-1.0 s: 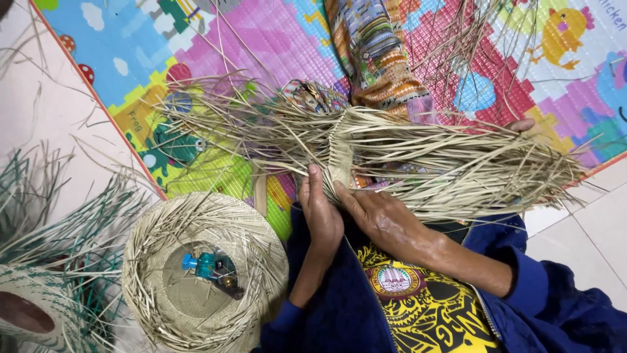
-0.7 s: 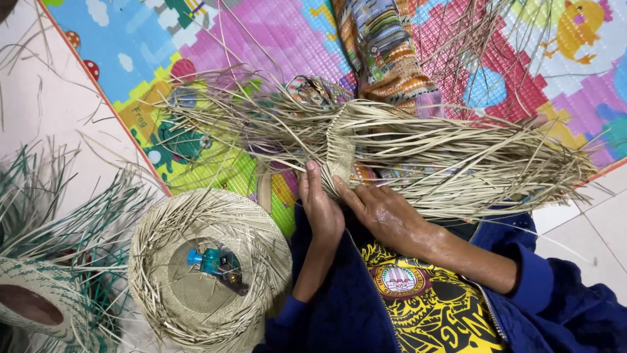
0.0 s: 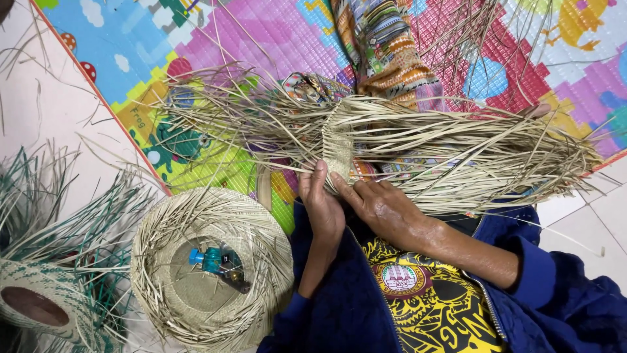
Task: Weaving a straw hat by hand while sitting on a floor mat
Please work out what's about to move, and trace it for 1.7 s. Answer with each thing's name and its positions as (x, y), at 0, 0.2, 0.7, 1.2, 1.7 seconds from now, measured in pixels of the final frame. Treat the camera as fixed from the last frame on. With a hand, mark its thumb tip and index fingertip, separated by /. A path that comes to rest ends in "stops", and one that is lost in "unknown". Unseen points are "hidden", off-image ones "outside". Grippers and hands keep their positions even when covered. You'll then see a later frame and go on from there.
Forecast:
right hand: (362, 201)/(334, 174) (362, 201)/(335, 174) (351, 201)/(340, 163) (362, 196)/(342, 161) (358, 204)/(341, 171)

